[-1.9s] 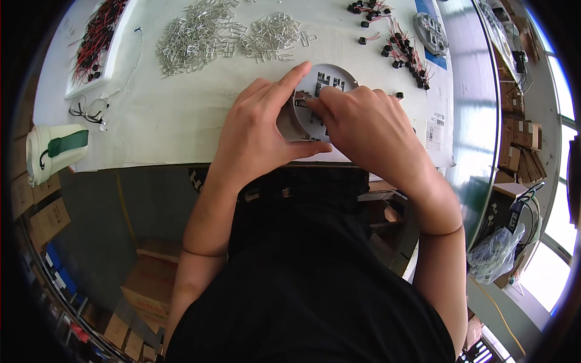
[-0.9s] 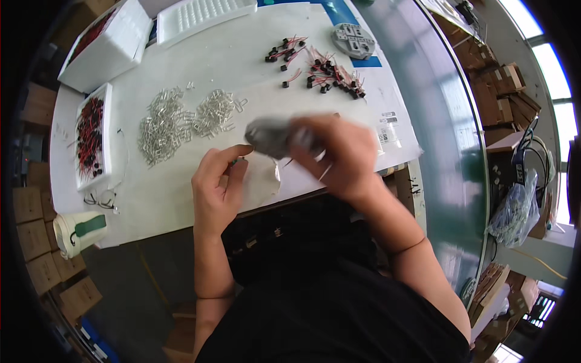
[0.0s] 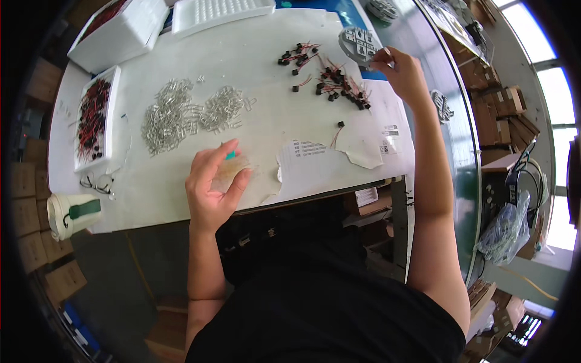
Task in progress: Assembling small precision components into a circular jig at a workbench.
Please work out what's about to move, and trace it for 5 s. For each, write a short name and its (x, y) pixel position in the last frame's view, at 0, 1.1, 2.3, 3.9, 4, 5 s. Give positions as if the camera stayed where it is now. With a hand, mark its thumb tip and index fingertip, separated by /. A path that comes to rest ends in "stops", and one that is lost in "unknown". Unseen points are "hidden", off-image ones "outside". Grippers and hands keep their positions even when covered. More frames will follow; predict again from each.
round gray plastic socket plate: (360, 45) (254, 161) (253, 156) stops
thin metal hand tool: hidden (287, 79) (330, 129) (344, 156) (344, 160) (334, 161)
small green plug: (231, 155) (237, 145) (233, 151) (258, 134) stops
small black component with red wires: (340, 125) hidden hidden (301, 171) (299, 170) (288, 168)
left hand: (250, 172)/(234, 142) (276, 190)/(242, 133) (252, 159)/(233, 138) (291, 180)/(284, 166) (290, 179)/(284, 166) (264, 170)/(262, 167)
right hand: (372, 65)/(374, 60) (272, 105)/(275, 99) (302, 113)/(301, 123) (299, 171)/(298, 156) (299, 173)/(297, 157) (290, 175)/(284, 157)

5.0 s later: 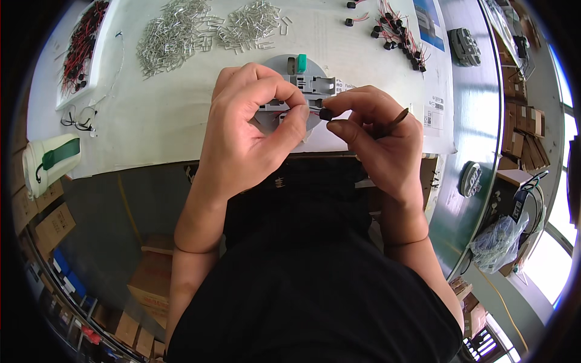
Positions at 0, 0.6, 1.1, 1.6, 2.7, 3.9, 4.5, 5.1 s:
round gray plastic socket plate: (298, 88) (298, 88) (296, 90) (306, 91) (304, 94) (314, 71) (317, 66) (313, 65)
thin metal hand tool: (389, 126) (391, 133) (368, 117) (349, 105) (404, 83) (302, 86) (302, 83) (292, 78)
small black component with red wires: (326, 114) (333, 119) (328, 102) (325, 103) hidden hidden hidden hidden
left hand: (297, 112)/(295, 107) (315, 119)/(311, 113) (299, 104)/(291, 98) (306, 104)/(300, 98) (300, 122)/(305, 45) (316, 125)/(294, 39) (326, 118)/(295, 32) (309, 116)/(296, 33)
right hand: (328, 125)/(328, 101) (331, 128)/(332, 104) (338, 105)/(334, 93) (344, 106)/(337, 97) (430, 66)/(362, 98) (316, 88)/(344, 97) (315, 85)/(343, 93) (304, 80)/(332, 89)

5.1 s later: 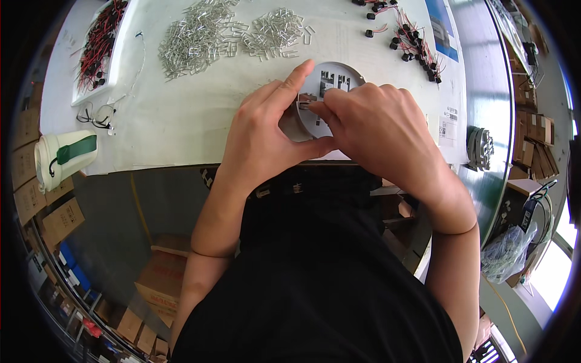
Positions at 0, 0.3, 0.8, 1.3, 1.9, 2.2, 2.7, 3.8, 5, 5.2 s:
round gray plastic socket plate: (329, 96) (327, 96) (358, 95) (511, 141) stops
round gray plastic socket plate: (484, 148) (484, 148) (484, 148) (484, 148) (493, 200) (497, 72) (348, 85) (314, 108) (305, 110) (313, 108)
round gray plastic socket plate: (473, 148) (473, 148) (473, 148) (473, 148) (463, 179) (470, 63) (451, 38) stops
thin metal hand tool: (308, 106) (308, 106) (342, 148) (514, 133) hidden hidden hidden (371, 27) (358, 45) (356, 45)
small green plug: hidden hidden hidden (295, 96) (294, 101) (292, 102) (269, 71) (299, 61) stops
left hand: (320, 141)/(315, 62) (319, 142)/(312, 60) (298, 94)/(295, 70) (286, 89)/(290, 80) (298, 101)/(296, 88) (301, 103)/(300, 89) (291, 97)/(280, 64) (325, 135)/(309, 65) stops
right hand: (319, 110)/(344, 120) (323, 107)/(347, 118) (355, 126)/(369, 99) (504, 122)/(504, 133) (457, 189)/(481, 161) (466, 85)/(484, 44) (371, 110)/(326, 47) (345, 45)/(350, 47) (335, 63)/(346, 72) (334, 65)/(343, 70)

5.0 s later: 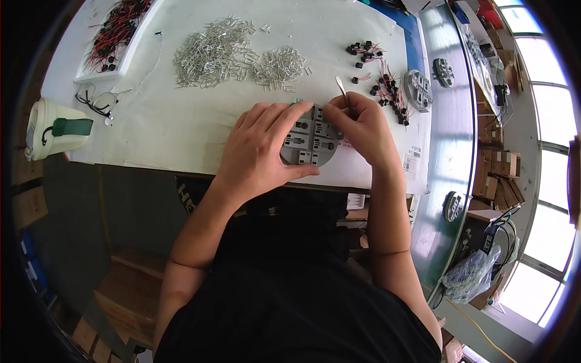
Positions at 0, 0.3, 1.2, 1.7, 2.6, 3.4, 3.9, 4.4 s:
round gray plastic socket plate: (308, 136) (308, 136) (322, 136) stops
thin metal hand tool: (344, 93) (342, 93) (343, 88) (338, 88) (382, 131) (391, 172) (393, 167) (386, 172)
small green plug: (298, 102) (294, 102) (292, 108) hidden hidden (330, 116) stops
small black component with red wires: (355, 80) (355, 80) (355, 80) (355, 80) (344, 123) (350, 154) (350, 157) (345, 162)
left hand: (308, 168)/(309, 104) (306, 168)/(308, 105) (298, 120)/(300, 94) (314, 126)/(318, 113) (333, 136)/(337, 113) (320, 155)/(315, 154) (335, 163)/(336, 154) (334, 160)/(329, 158)
right hand: (324, 106)/(330, 115) (322, 108)/(327, 114) (334, 91)/(332, 109) (333, 95)/(331, 105) (351, 120)/(344, 111) (340, 159)/(348, 148) (347, 167)/(353, 152) (341, 167)/(347, 154)

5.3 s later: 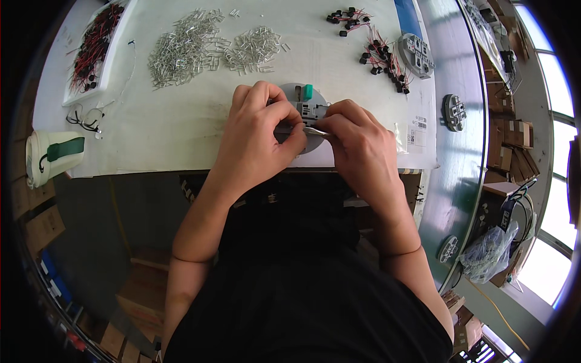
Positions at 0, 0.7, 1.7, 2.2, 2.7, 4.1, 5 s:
round gray plastic socket plate: (454, 113) (454, 113) (454, 113) (454, 113) (454, 113) (424, 113) (426, 112)
thin metal hand tool: (318, 132) (377, 119) (364, 140) (319, 130) (375, 112) hidden (292, 125)
small green plug: (308, 92) (308, 92) (308, 92) (308, 92) (308, 92) (327, 122) hidden
left hand: (293, 129)/(291, 122) (298, 126)/(294, 120) (307, 131)/(300, 129) (303, 128)/(299, 116) (304, 129)/(301, 109) (297, 154)/(281, 74) (302, 157)/(290, 78)
right hand: (330, 133)/(324, 125) (334, 127)/(334, 118) (333, 136)/(336, 125) (333, 133)/(335, 133) (372, 85)/(336, 117) (416, 104)/(430, 89) (303, 126)/(324, 132)

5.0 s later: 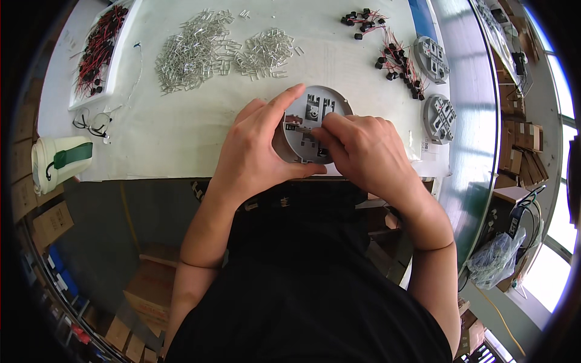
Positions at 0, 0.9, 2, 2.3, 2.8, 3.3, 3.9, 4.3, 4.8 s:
round gray plastic socket plate: (316, 124) (308, 132) (485, 121) (487, 141) stops
round gray plastic socket plate: (439, 119) (439, 119) (439, 119) (439, 119) (337, 126) (306, 125) stops
thin metal hand tool: (306, 132) (302, 126) (489, 122) (468, 124) (407, 79) (295, 34) (307, 42) (325, 61) (324, 58)
small green plug: hidden hidden hidden (257, 118) (283, 107) (283, 101) (283, 94) (284, 89) hidden
left hand: (315, 164)/(304, 84) (321, 163)/(302, 85) (260, 112)/(265, 100) (263, 121)/(266, 107) (296, 149)/(291, 96) (301, 160)/(303, 95) (304, 161)/(300, 94) stops
right hand: (317, 134)/(338, 139) (322, 129)/(331, 133) (484, 119)/(482, 128) (453, 124)/(459, 125) (380, 145)/(379, 141) (306, 52)/(304, 47) (311, 58)/(310, 50) (321, 90)/(329, 81) (313, 93)/(323, 76)

